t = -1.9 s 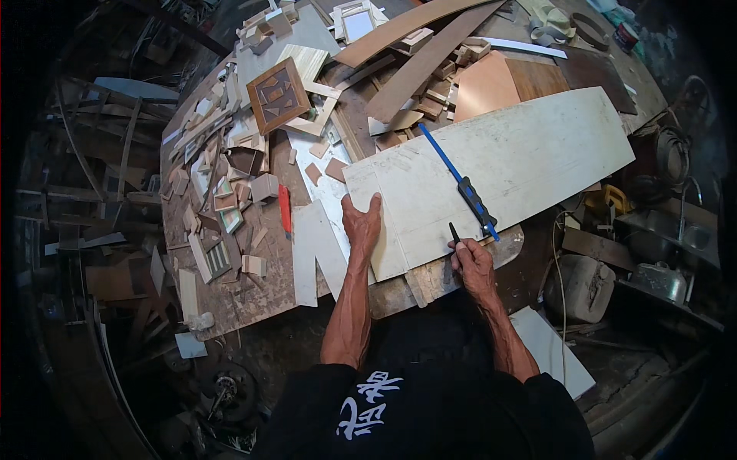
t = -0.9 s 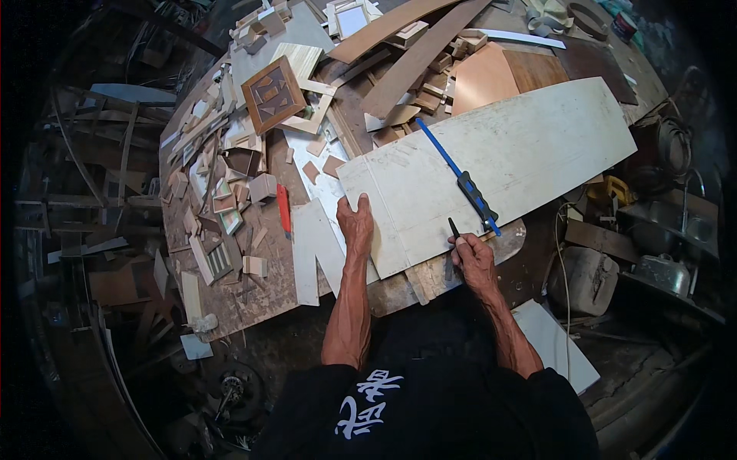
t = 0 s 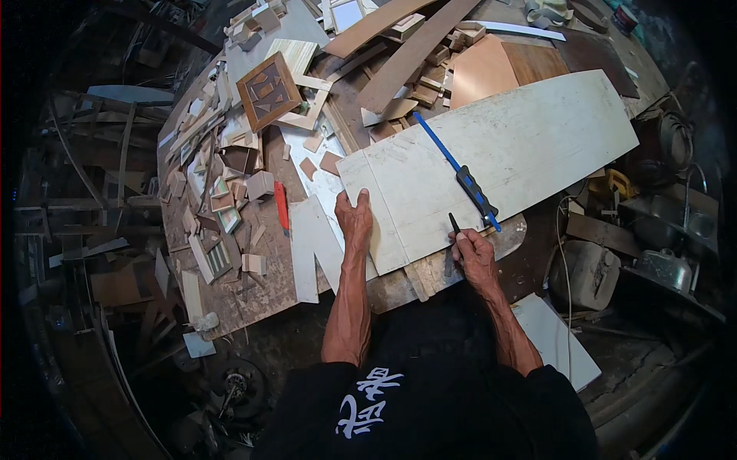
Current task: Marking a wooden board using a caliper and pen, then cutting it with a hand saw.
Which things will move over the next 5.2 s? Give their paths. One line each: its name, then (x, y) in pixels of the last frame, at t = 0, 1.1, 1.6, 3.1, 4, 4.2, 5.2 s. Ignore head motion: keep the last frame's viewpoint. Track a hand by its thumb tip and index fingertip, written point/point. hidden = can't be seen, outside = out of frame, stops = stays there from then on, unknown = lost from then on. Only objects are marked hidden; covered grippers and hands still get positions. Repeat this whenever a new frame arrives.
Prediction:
hand saw with blue blade and black handle: (459, 171) (459, 171) (459, 171) (459, 168) (469, 207) (460, 208) (395, 235)
black pen: (455, 225) (435, 240) (444, 230) (309, 201) (309, 216) stops
short white wooden strip: (372, 210) (362, 213) (346, 224) (308, 234) stops
left hand: (363, 192)/(359, 190) (361, 195)/(360, 194) (335, 204)/(337, 205) (323, 216)/(318, 212) (385, 199)/(359, 189) (378, 199)/(356, 193) (344, 194)/(336, 192)
right hand: (459, 236)/(450, 239) (429, 249)/(432, 246) (440, 238)/(439, 244) (477, 205)/(488, 181) (469, 264)/(465, 271) (461, 265)/(456, 263) (418, 284)/(414, 252)

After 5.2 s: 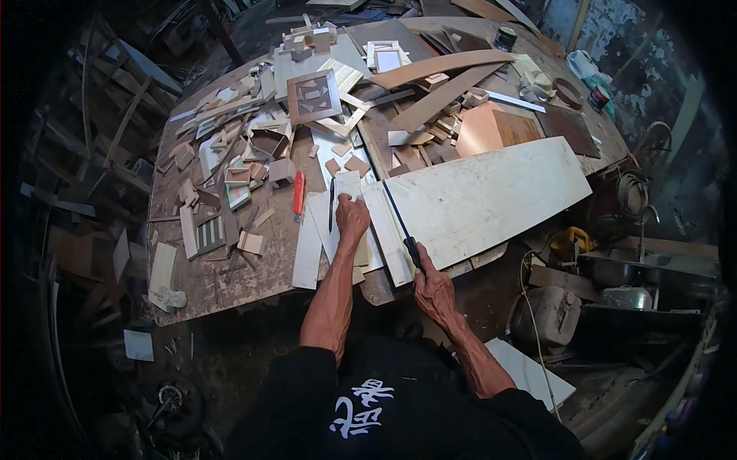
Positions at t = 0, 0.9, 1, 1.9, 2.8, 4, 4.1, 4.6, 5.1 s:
hand saw with blue blade and black handle: (405, 231) (394, 230) (395, 228) (390, 221) (391, 213) (389, 226) (394, 215) (394, 224) (402, 229)
left hand: (359, 198)/(349, 197) (370, 186)/(366, 198) (372, 186)/(369, 199) (369, 187)/(365, 201) (366, 187)/(364, 195) stops
right hand: (422, 276)/(422, 245) (408, 269)/(405, 237) (409, 267)/(405, 235) (404, 253)/(399, 224) (404, 249)/(402, 217) (407, 264)/(403, 229) (408, 254)/(405, 220) (406, 262)/(403, 228) (416, 269)/(415, 235)

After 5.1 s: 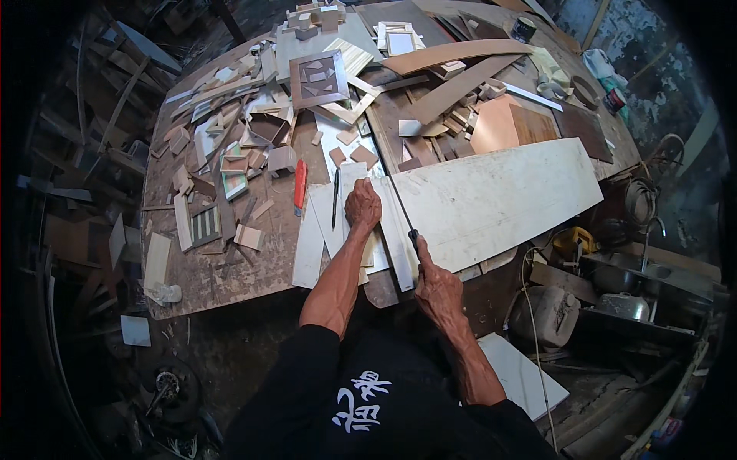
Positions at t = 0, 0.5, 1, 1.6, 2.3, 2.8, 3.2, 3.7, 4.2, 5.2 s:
hand saw with blue blade and black handle: (411, 229) (407, 231) (403, 224) (403, 221) (400, 217) (399, 212) (399, 225) (400, 205) (397, 228) (401, 224)
right hand: (423, 272)/(424, 238) (424, 280)/(421, 239) (415, 266)/(417, 228) (417, 264)/(414, 221) (412, 257)/(409, 222) (409, 248)/(406, 212) (407, 261)/(405, 225) (407, 240)/(406, 207) (408, 266)/(405, 231) (407, 260)/(406, 224)

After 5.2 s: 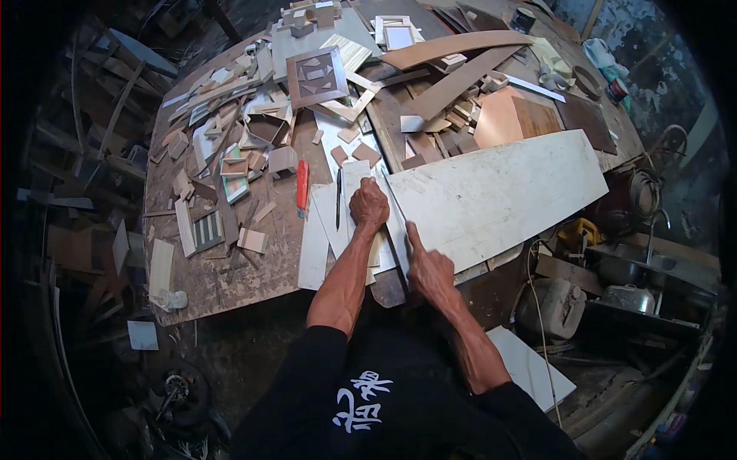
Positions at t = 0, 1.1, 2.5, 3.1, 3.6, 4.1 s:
hand saw with blue blade and black handle: (407, 222) (402, 204) (405, 200) (412, 220) (407, 200) (410, 223)
right hand: (414, 258)/(412, 223) (414, 243)/(412, 201) (417, 233)/(413, 200) (428, 258)/(420, 225) (420, 234)/(414, 201) (421, 257)/(417, 217)

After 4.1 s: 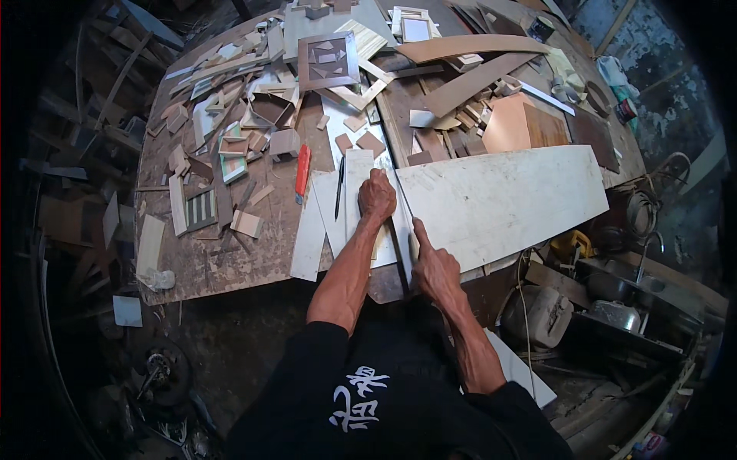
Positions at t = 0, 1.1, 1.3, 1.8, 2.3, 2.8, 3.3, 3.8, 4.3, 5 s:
hand saw with blue blade and black handle: (413, 219) (412, 205) (415, 201) (434, 239) (458, 242) (423, 229) (420, 224) (414, 210) (417, 201) (415, 198)
left hand: (385, 170)/(382, 176) (392, 170)/(390, 176) (391, 171)/(389, 177) (386, 171)/(384, 176) (365, 187)/(383, 166) (385, 177)/(377, 175) (387, 173)/(382, 179) stops
right hand: (421, 254)/(420, 213) (426, 241)/(425, 204) (426, 241)/(425, 203) (446, 289)/(444, 245) (461, 286)/(469, 248) (433, 265)/(431, 232) (430, 266)/(430, 228) (423, 249)/(422, 214) (426, 238)/(425, 203) (424, 235)/(424, 198)

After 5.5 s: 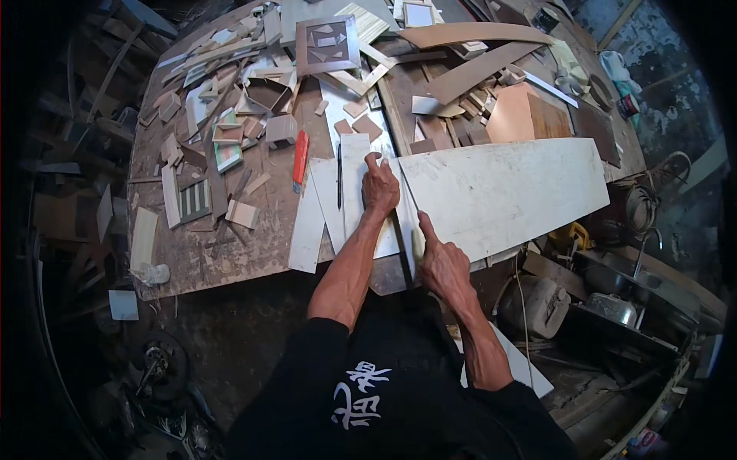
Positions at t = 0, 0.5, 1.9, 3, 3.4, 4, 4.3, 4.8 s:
hand saw with blue blade and black handle: (418, 212) (417, 189) (417, 184) (420, 210) (423, 220) (419, 219) (423, 211) (460, 246)
right hand: (429, 252)/(425, 214) (425, 228)/(425, 191) (429, 221)/(426, 189) (433, 252)/(428, 212) (434, 252)/(429, 214) (432, 258)/(428, 223) (435, 254)/(433, 213) (469, 293)/(471, 250)

